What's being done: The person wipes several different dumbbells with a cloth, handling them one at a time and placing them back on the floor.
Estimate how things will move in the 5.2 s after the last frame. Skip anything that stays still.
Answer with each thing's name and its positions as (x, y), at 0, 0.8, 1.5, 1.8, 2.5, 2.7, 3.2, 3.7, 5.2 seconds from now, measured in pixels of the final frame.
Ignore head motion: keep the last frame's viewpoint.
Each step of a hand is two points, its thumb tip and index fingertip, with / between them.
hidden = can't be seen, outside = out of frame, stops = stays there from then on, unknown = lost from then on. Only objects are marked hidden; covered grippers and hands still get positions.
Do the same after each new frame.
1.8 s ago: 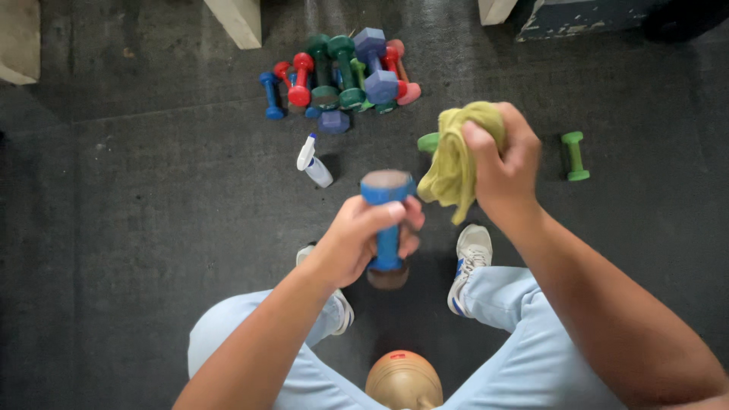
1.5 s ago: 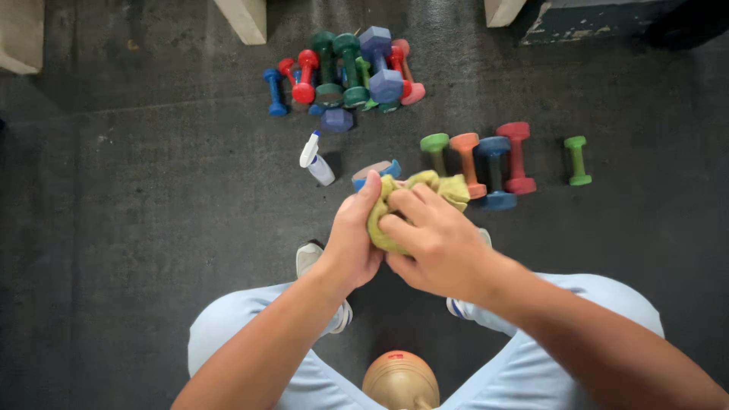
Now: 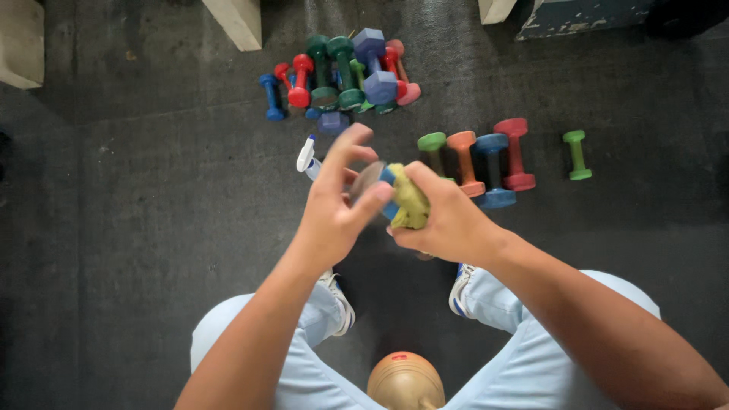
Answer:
blue dumbbell with worn metal ends: (393, 203) (364, 204) (382, 218) (404, 258) (382, 212) (399, 231) (385, 233) (391, 246) (399, 248)
yellow-green cloth: (408, 199) (400, 220) (399, 224) (402, 299) (397, 223) (411, 249) (414, 241) (411, 278) (417, 283)
left hand: (389, 192)/(366, 138) (370, 182)/(371, 189) (372, 187)/(378, 191) (413, 240)/(426, 235) (362, 178)/(375, 188) (388, 202)/(398, 213) (362, 210)/(381, 216) (406, 231)/(412, 224) (394, 234)/(405, 223)
right hand: (394, 245)/(399, 202) (407, 238)/(391, 210) (384, 255)/(383, 206) (405, 287)/(386, 259) (383, 252)/(395, 216) (416, 277)/(411, 247) (404, 245)/(393, 220) (401, 264)/(392, 255) (398, 297)/(395, 272)

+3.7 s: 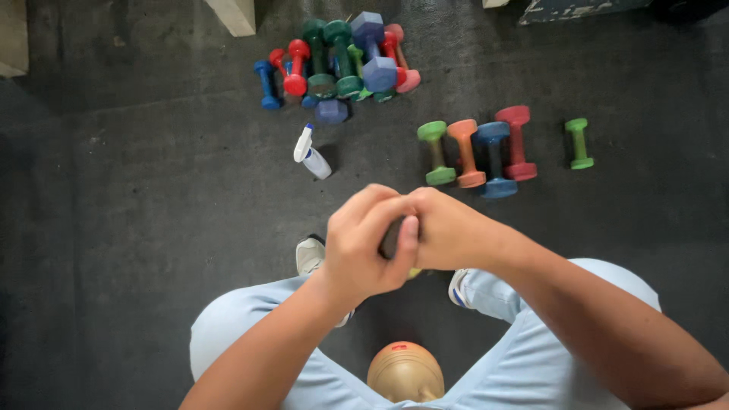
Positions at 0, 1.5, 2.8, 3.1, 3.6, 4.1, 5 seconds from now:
blue dumbbell with worn metal ends: (394, 239) (402, 242) (388, 220) (378, 207) (394, 223) (389, 210) (397, 206)
yellow-green cloth: (413, 271) (420, 277) (420, 274) (399, 219) (421, 237) (406, 221) (412, 222)
left hand: (410, 225)/(416, 217) (399, 229)/(410, 216) (404, 201)/(402, 206) (366, 170)/(370, 180) (380, 183)/(389, 195) (377, 175)/(388, 186) (389, 173)/(396, 185)
right hand: (403, 256)/(394, 247) (401, 291)/(398, 265) (400, 267)/(402, 237) (385, 248)/(380, 193) (418, 246)/(409, 218) (394, 248)/(390, 197) (415, 249)/(395, 194)

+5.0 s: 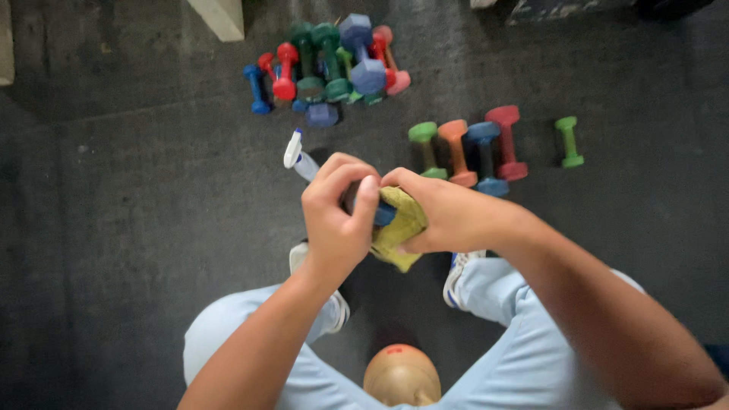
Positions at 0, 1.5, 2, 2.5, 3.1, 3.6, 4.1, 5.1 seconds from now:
blue dumbbell with worn metal ends: (384, 213) (388, 211) (362, 186) (349, 189) (348, 186) (342, 187) (326, 181) (390, 179)
yellow-green cloth: (400, 228) (405, 221) (400, 179) (480, 127) (456, 137) (445, 181) (415, 196) (425, 190)
left hand: (372, 181)/(381, 192) (387, 198)/(376, 187) (348, 168)/(342, 172) (296, 160)/(309, 172) (295, 158)/(305, 171) (286, 167)/(300, 179) (268, 164)/(284, 172) (381, 198)/(352, 162)
right hand: (403, 255)/(383, 200) (414, 248)/(400, 214) (404, 204)/(398, 186) (483, 135)/(493, 105) (488, 151)/(449, 135) (529, 135)/(488, 147) (506, 245)/(405, 212) (415, 145)/(413, 141)

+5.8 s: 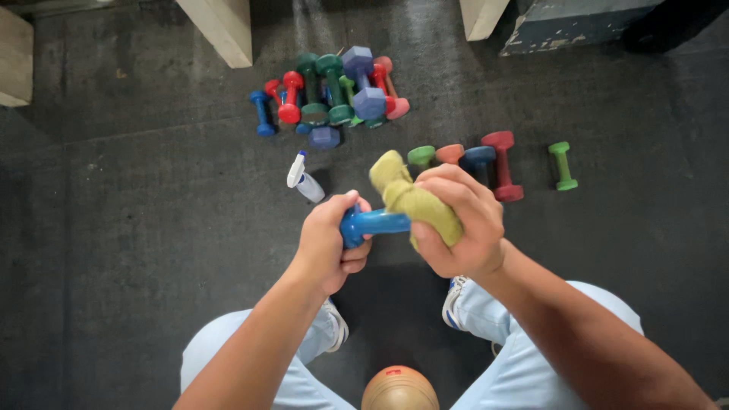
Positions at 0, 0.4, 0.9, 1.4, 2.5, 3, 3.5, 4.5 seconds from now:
blue dumbbell with worn metal ends: (385, 222) (383, 209) (392, 214) (379, 214) (386, 217) (379, 221) (387, 216) (334, 202)
yellow-green cloth: (417, 203) (415, 204) (425, 219) (413, 211) (417, 222) (413, 204) (414, 222) (472, 159)
left hand: (354, 196)/(367, 220) (348, 204)/(358, 215) (364, 231)/(363, 226) (340, 199)/(352, 218) (345, 214)/(359, 221) (347, 199)/(358, 220) (370, 225)/(363, 219) (316, 179)/(344, 196)
right hand: (416, 220)/(419, 194) (439, 168)/(424, 181) (422, 155)/(418, 173) (421, 179)/(414, 196) (420, 162)/(417, 180) (418, 222)/(419, 195) (418, 168)/(405, 179) (519, 122)/(498, 120)

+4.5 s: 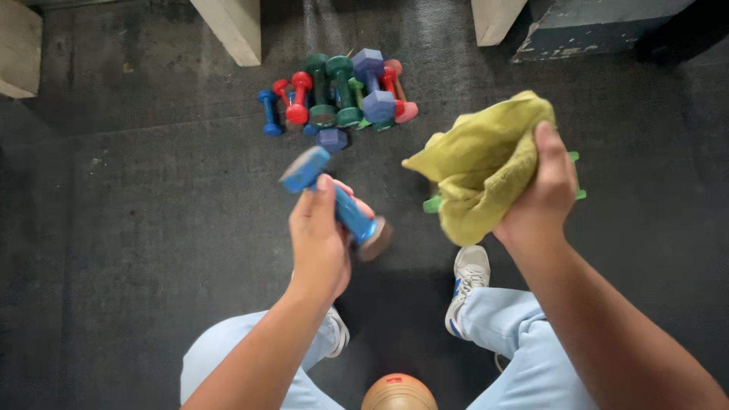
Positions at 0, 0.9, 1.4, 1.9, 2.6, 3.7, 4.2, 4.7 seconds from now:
blue dumbbell with worn metal ends: (339, 205) (403, 245) (409, 242) (393, 231) (351, 199) (383, 226) (382, 209) (388, 201)
yellow-green cloth: (484, 165) (411, 222) (423, 227) (442, 219) (363, 241) (413, 220) (416, 185) (432, 171)
left hand: (322, 182)/(350, 199) (413, 262)/(397, 250) (418, 255)/(399, 251) (418, 247)/(404, 226) (300, 191)/(377, 193) (384, 217)/(395, 188) (395, 211)/(388, 193) (396, 202)/(390, 186)
right hand: (536, 129)/(512, 126) (394, 217)/(396, 223) (405, 170)/(409, 208) (448, 138)/(414, 163) (404, 278)/(382, 288) (407, 220)/(400, 217) (418, 178)/(407, 189) (454, 159)/(440, 168)

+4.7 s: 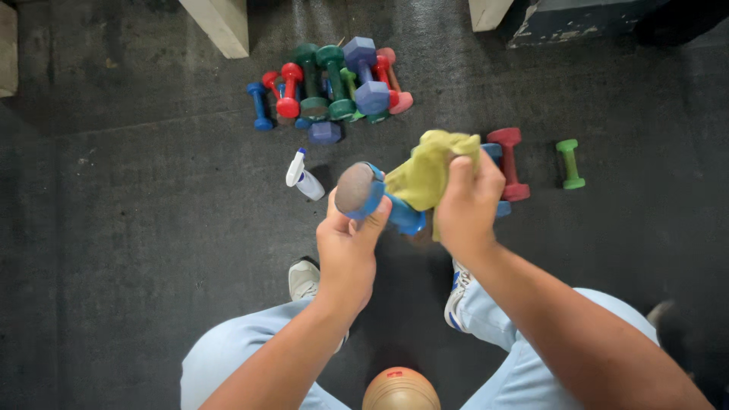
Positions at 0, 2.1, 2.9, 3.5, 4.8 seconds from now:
blue dumbbell with worn metal ends: (385, 206) (349, 80) stops
yellow-green cloth: (431, 171) (613, 134) (598, 142) (594, 127) (408, 238)
orange dumbbell: (458, 168) (458, 168) (459, 176) (444, 201) (360, 270)
left hand: (393, 205)/(387, 188) (401, 153)/(405, 153) (469, 182)/(461, 189) (460, 206)/(453, 204) (403, 277)/(389, 272)
right hand: (453, 158)/(439, 168) (692, 97)/(665, 83) (655, 126)/(645, 112) (657, 110)/(635, 85) (401, 220)/(401, 224)

